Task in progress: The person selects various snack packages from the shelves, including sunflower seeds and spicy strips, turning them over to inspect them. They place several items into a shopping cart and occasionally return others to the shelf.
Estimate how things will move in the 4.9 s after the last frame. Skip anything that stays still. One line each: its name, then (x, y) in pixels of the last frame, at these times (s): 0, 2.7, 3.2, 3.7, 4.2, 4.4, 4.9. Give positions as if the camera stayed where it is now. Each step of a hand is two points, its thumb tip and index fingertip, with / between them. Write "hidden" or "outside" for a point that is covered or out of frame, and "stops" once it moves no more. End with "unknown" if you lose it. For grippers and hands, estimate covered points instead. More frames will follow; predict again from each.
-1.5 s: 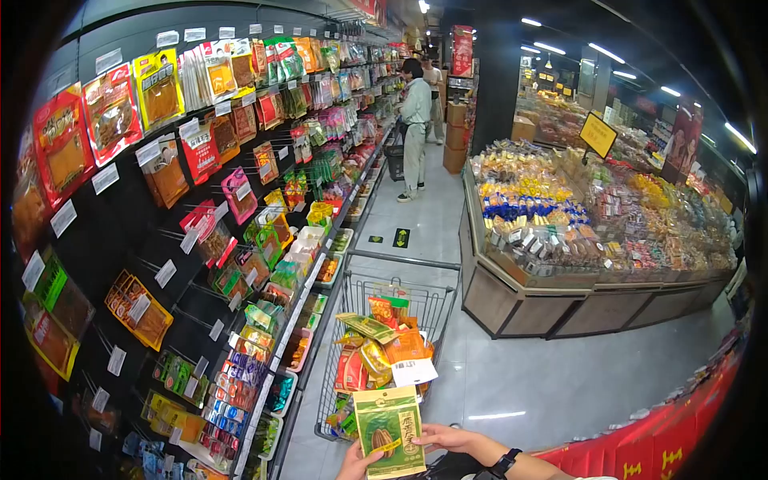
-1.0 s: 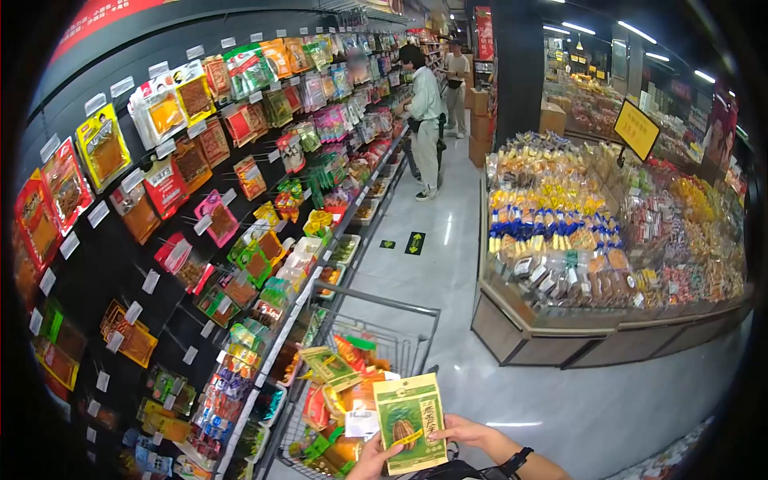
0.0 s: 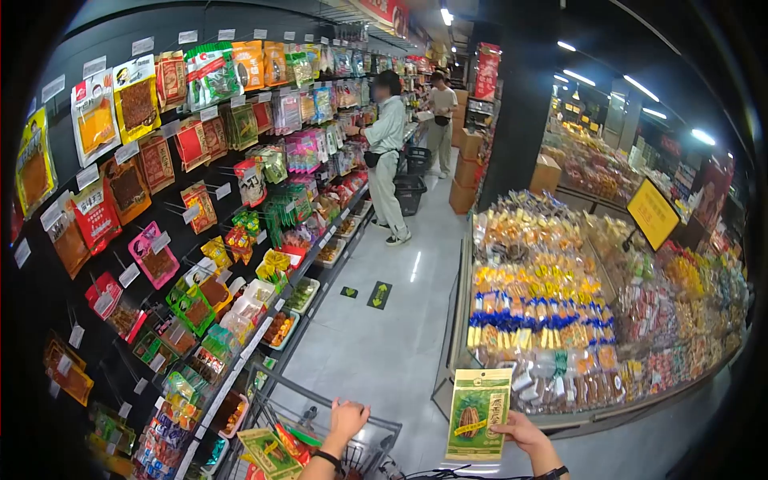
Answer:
metal shopping cart: (314, 444) hidden hidden (284, 445) (283, 409) stops
green sunflower seed packet: (479, 415) hidden hidden (265, 128) (250, 137) (249, 137) (247, 126)

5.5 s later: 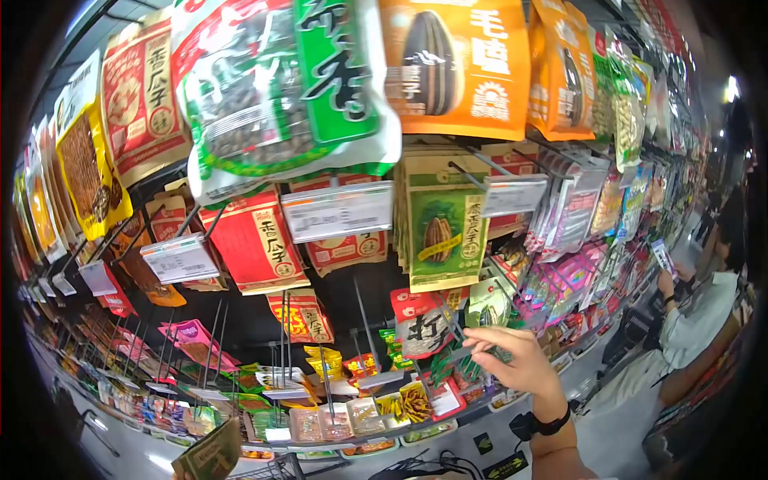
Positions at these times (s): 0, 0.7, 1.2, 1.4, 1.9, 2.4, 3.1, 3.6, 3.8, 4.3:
green sunflower seed packet: (210, 455) (494, 395) (489, 307) (481, 291) (503, 270) (495, 265) (463, 243) (462, 249) stops
left hand: (189, 478)/(181, 472) (478, 377)/(471, 368) (486, 238)/(477, 234) (473, 214)/(468, 193) (477, 203)/(479, 181) (478, 198)/(480, 181) (462, 247)/(468, 218) (288, 450)/(278, 438) outside outside
right hand: (478, 357)/(470, 333) (510, 392)/(485, 351) (537, 267)/(515, 258) (536, 244)/(513, 235) (543, 232)/(520, 221) (538, 223)/(516, 216) (505, 213)/(494, 212) (536, 306)/(518, 285) (469, 381)/(449, 387) (378, 462)/(373, 463)

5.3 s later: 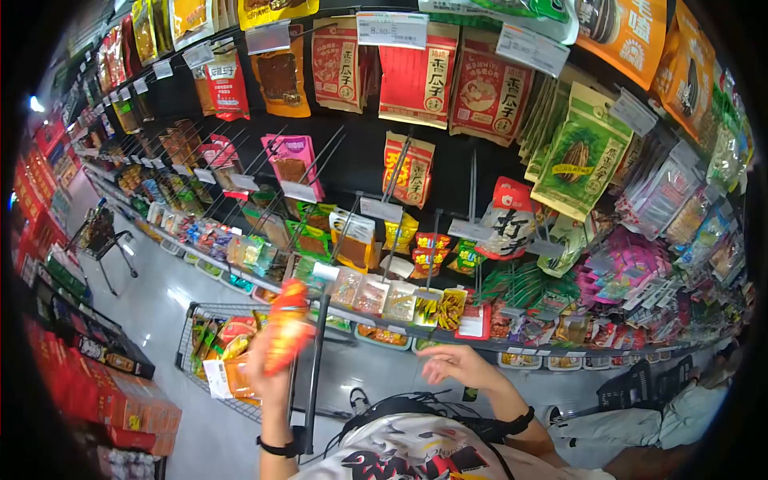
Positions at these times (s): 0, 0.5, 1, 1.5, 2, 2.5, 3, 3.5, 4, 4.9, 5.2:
small red snack bag: (286, 326) (484, 368) (445, 373) (415, 346) (424, 313) (427, 295) (429, 288) (428, 283) (419, 280) (426, 273) (426, 273)
orange and white spicy strip packet: (230, 378) (230, 378) (230, 378) (230, 378) (230, 378) (230, 378) (230, 378) (230, 378) (230, 378) (233, 374) (207, 353)
left hand: (287, 353)/(275, 334) (441, 413)/(473, 398) (439, 360)/(443, 350) (417, 339)/(420, 339) (410, 309)/(411, 310) (413, 292)/(414, 292) (413, 286)/(414, 288) (412, 283)/(413, 284) (320, 317)/(333, 317) (239, 382)/(244, 384) (220, 364)/(221, 361)
right hand: (435, 364)/(421, 353) (489, 366)/(477, 351) (448, 382)/(448, 356) (436, 341)/(432, 339) (439, 308)/(434, 308) (442, 297)/(439, 296) (444, 290)/(439, 290) (442, 282)/(440, 282) (445, 286)/(444, 282) (443, 326)/(438, 327) (435, 326)/(428, 327)

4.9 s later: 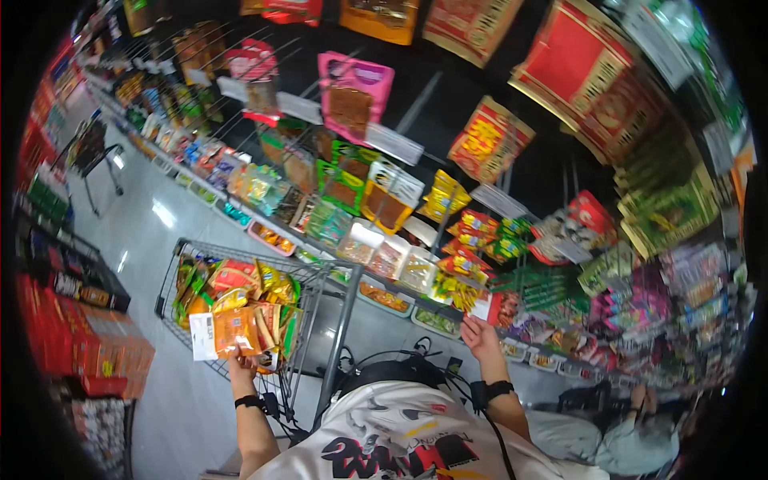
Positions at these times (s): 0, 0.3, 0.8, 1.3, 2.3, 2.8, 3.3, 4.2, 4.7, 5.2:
metal shopping cart: (246, 318) (246, 318) (246, 318) (246, 318) (246, 326) (241, 323) (230, 314) (189, 296) (151, 269) (124, 254)
orange and white spicy strip packet: (226, 335) (204, 320) (525, 348) (588, 357) (485, 335) (459, 323) (323, 316) (245, 294) (178, 255) (142, 230)
left hand: (233, 345)/(238, 347) (219, 336)/(220, 329) (474, 393)/(484, 382) (552, 410)/(569, 379) (337, 399)/(320, 387) (323, 393)/(309, 382) (300, 393)/(284, 395) (229, 380)/(220, 384) (175, 336)/(169, 345) (133, 303)/(131, 310)
right hand: (477, 318)/(470, 316) (476, 320)/(466, 318) (510, 398)/(505, 355) (574, 377)/(555, 351) (506, 352)/(497, 330) (479, 341)/(468, 325) (345, 317)/(333, 311) (257, 293)/(254, 291) (187, 255)/(188, 253) (146, 230)/(149, 230)

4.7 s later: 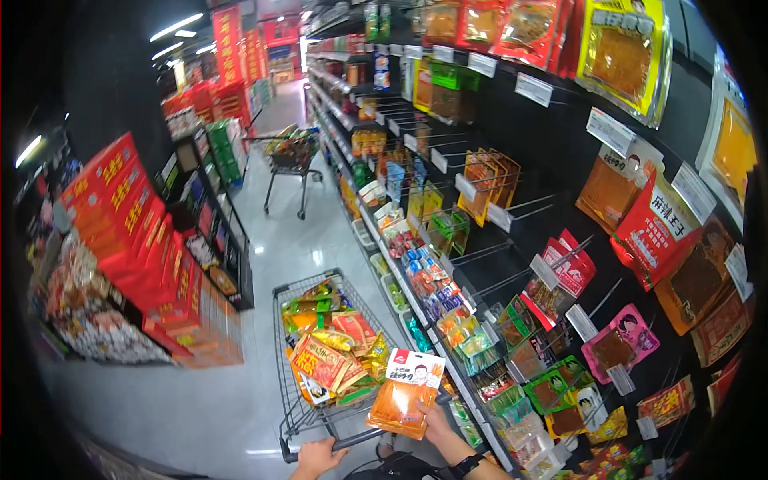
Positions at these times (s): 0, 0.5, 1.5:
metal shopping cart: (334, 354) (304, 300) (280, 226)
orange and white spicy strip packet: (406, 392) (368, 335) (354, 261)
left hand: (350, 451)/(331, 448) (311, 388)/(297, 385) (269, 278)/(261, 276)
right hand: (418, 400)/(414, 394) (375, 341)/(373, 338) (359, 271)/(361, 268)

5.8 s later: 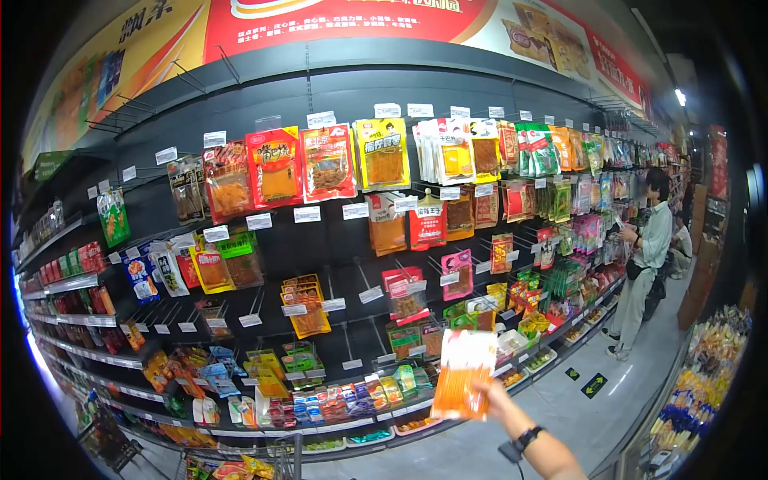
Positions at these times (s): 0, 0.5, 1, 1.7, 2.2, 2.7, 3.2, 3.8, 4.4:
orange and white spicy strip packet: hidden hidden (435, 435) (369, 455) (327, 467) (345, 468) (372, 473) (386, 467) (419, 463)

